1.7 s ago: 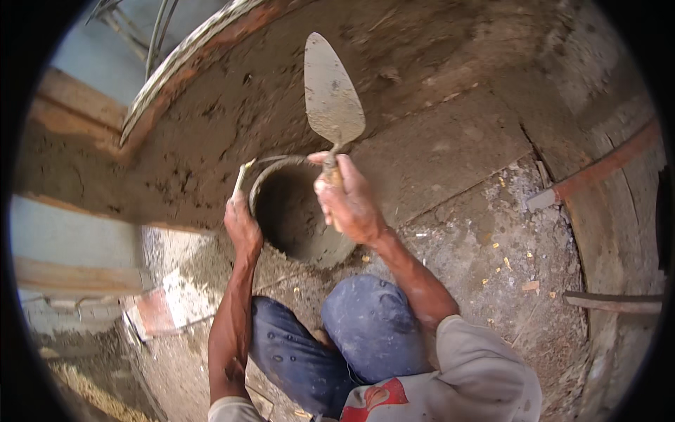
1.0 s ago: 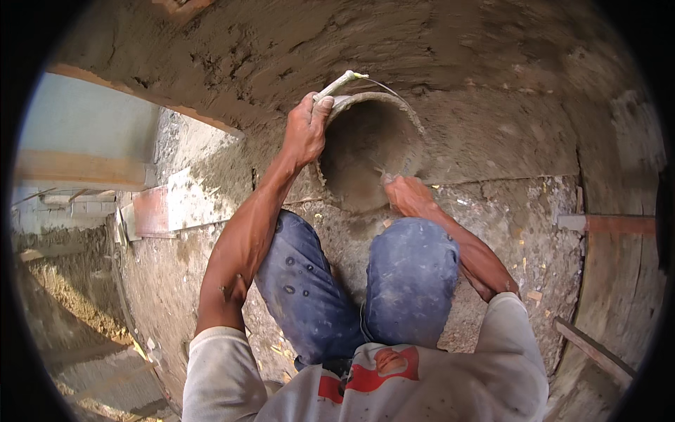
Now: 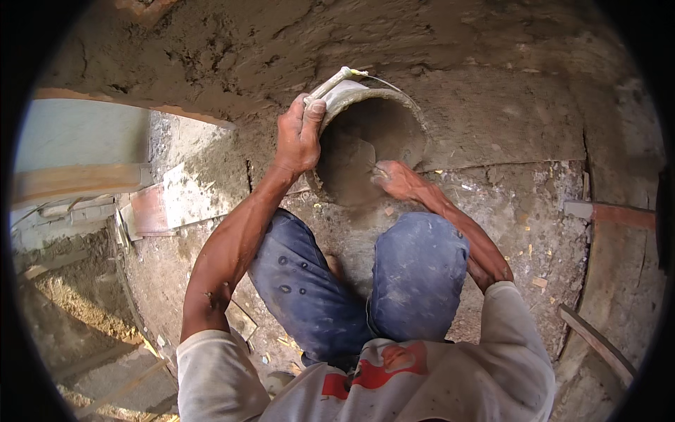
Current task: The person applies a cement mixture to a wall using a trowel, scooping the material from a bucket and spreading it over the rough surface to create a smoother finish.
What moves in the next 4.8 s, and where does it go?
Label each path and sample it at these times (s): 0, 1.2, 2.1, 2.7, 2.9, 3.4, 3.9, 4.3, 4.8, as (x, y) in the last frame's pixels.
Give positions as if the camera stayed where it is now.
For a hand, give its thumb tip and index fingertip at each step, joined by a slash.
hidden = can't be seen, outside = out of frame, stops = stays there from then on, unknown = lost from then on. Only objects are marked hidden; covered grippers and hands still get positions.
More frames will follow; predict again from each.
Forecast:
pointed steel trowel with wooden handle: (365, 160) (569, 173) (528, 170) (532, 144) (470, 112) (573, 161) (494, 101) (575, 167) (563, 107)
cement-crusted bucket with wire handle: (369, 146) (356, 118) (379, 111) (391, 107) (392, 105) (395, 104) (391, 106) (393, 104) (402, 102)
left hand: (320, 101)/(323, 104) (269, 76)/(279, 96) (314, 53)/(315, 76) (357, 37)/(345, 61) (359, 31)/(349, 56) (352, 36)/(346, 60) (356, 37)/(344, 62) (354, 36)/(347, 61) (361, 39)/(353, 63)
right hand: (376, 180)/(379, 174) (540, 206)/(543, 190) (519, 188)/(512, 189) (534, 142)/(527, 153) (481, 146)/(481, 156) (572, 167)/(568, 178) (503, 124)/(504, 130) (571, 174)/(566, 182) (558, 118)/(562, 126)

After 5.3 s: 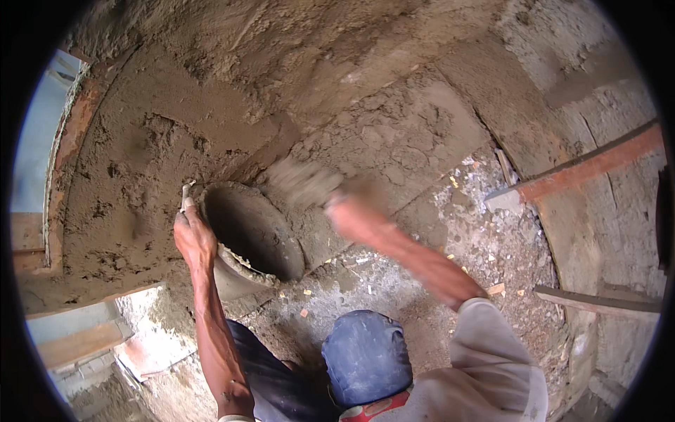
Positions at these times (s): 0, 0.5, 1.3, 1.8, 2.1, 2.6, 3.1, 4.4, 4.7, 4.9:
pointed steel trowel with wooden handle: (316, 189) (434, 168) (468, 129) (297, 208) (328, 189) (280, 231) (395, 141) (286, 252) (366, 236) (319, 232)
cement-crusted bucket with wire handle: (250, 238) (248, 240) (246, 238) (239, 240) (241, 243) (237, 247) (236, 241) (234, 269) (214, 276) (213, 275)
left hand: (188, 198)/(197, 217) (193, 196)/(198, 199) (192, 195)/(201, 212) (196, 193)/(203, 211) (190, 196)/(198, 209) (199, 190)/(202, 205) (200, 190)/(202, 206) (202, 199)/(208, 206) (153, 292)/(165, 284) (160, 304)/(171, 295)
right hand: (341, 208)/(347, 216) (427, 182)/(429, 185) (452, 142)/(460, 151) (320, 231)/(327, 240) (348, 223)/(352, 224) (308, 256)/(313, 260) (395, 168)/(402, 173) (298, 270)/(297, 253) (353, 259)/(361, 250) (321, 256)/(329, 252)

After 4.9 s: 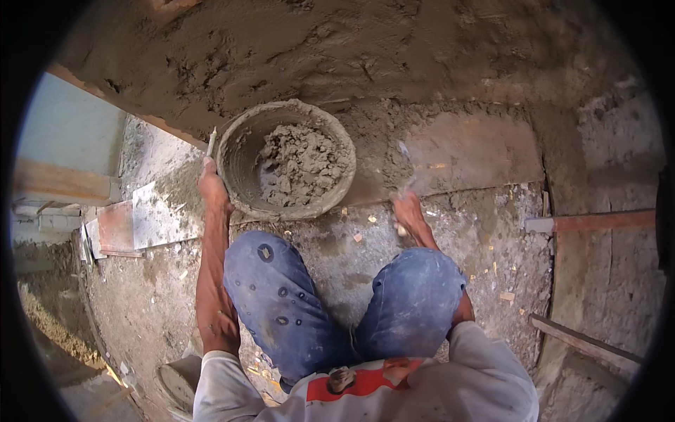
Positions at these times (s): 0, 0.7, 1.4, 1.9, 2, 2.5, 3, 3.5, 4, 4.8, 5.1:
pointed steel trowel with wooden handle: (401, 176) (337, 121) (352, 178) (359, 136) (360, 129) (361, 113) (353, 170) (386, 135) (361, 105) (407, 137) (406, 122)
cement-crusted bucket with wire handle: (286, 159) (290, 159) (264, 171) (267, 170) (268, 170) (269, 167) (264, 170) (263, 172) (267, 171) (261, 175) (261, 175)
left hand: (208, 157)/(222, 158) (214, 158)/(230, 156) (200, 194)/(215, 188) (203, 195)/(219, 191) (204, 193)/(219, 189) (205, 192)/(219, 193) (201, 194)/(215, 192) (201, 196)/(215, 194) (203, 195)/(218, 197) (197, 198)/(213, 197) (197, 199)/(211, 203)
right hand: (393, 196)/(397, 198) (364, 160)/(369, 149) (365, 185)/(378, 185) (370, 143)/(382, 139) (375, 137)/(390, 133) (379, 127)/(388, 131) (367, 175)/(369, 187) (396, 136)/(405, 131) (385, 113)/(398, 106) (423, 141)/(434, 137) (421, 120)/(431, 113)

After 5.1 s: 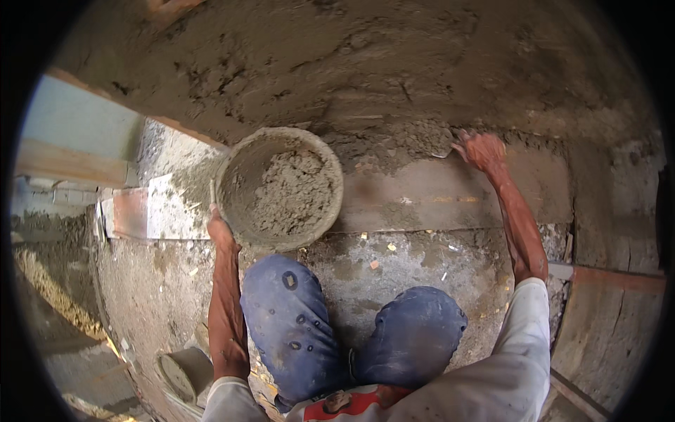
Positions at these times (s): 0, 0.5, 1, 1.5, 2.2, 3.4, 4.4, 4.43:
pointed steel trowel with wooden handle: (441, 146) (369, 123) (338, 156) (332, 146) (386, 145) (376, 227) (229, 184) (230, 187)
cement-crusted bucket with wire handle: (280, 189) (294, 180) (288, 185) (288, 185) (300, 182) (505, 180) stops
left hand: (212, 204)/(227, 207) (229, 191)/(244, 195) (227, 289)/(234, 286) (228, 318)/(235, 313) (210, 178)/(233, 176) (239, 251)/(239, 251) (238, 281)/(225, 280) (238, 281)/(225, 280)
right hand: (457, 146)/(468, 139) (418, 136)/(409, 119) (348, 160)/(358, 157) (344, 182)/(355, 183) (363, 183)/(381, 173) (394, 254)/(403, 251) (234, 190)/(237, 193) (238, 192)/(241, 194)

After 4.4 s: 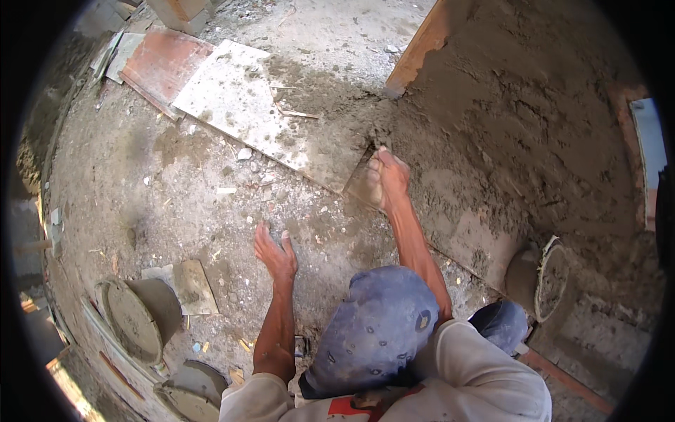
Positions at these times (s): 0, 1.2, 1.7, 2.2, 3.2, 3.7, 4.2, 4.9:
pointed steel trowel with wooden handle: (373, 137) (400, 154) (416, 202) (430, 192) (539, 234) (441, 259) (459, 190) (554, 261)
right hand: (382, 151)/(380, 154) (406, 163)/(400, 171) (419, 212)/(411, 219) (439, 205)/(435, 220) (544, 264)/(537, 276) (462, 276)/(463, 277) (467, 195)/(473, 202) (556, 276)/(551, 286)

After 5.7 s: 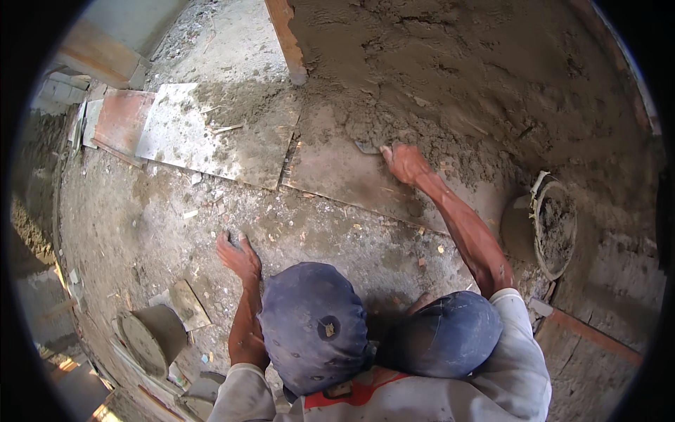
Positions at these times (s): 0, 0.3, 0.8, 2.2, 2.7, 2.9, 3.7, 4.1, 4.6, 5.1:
pointed steel trowel with wooden handle: (372, 148) (390, 145) (538, 215) (464, 216) (460, 209) (470, 177) (514, 214) (474, 194) (497, 186) (566, 247)
left hand: (243, 235)/(226, 232) (242, 236)/(226, 232) (241, 234)/(223, 232) (237, 231)/(220, 228) (238, 228)/(220, 225) (239, 229)/(221, 224) (242, 225)/(224, 217) (250, 235)/(281, 228) (350, 253)/(351, 244) (483, 344)/(458, 310)
right hand: (382, 147)/(395, 155) (406, 148)/(421, 150) (539, 235)/(528, 251) (467, 242)/(464, 247) (446, 211)/(446, 213) (454, 180)/(454, 183) (512, 248)/(506, 245) (465, 191)/(461, 193) (484, 206)/(482, 205) (557, 289)/(558, 281)

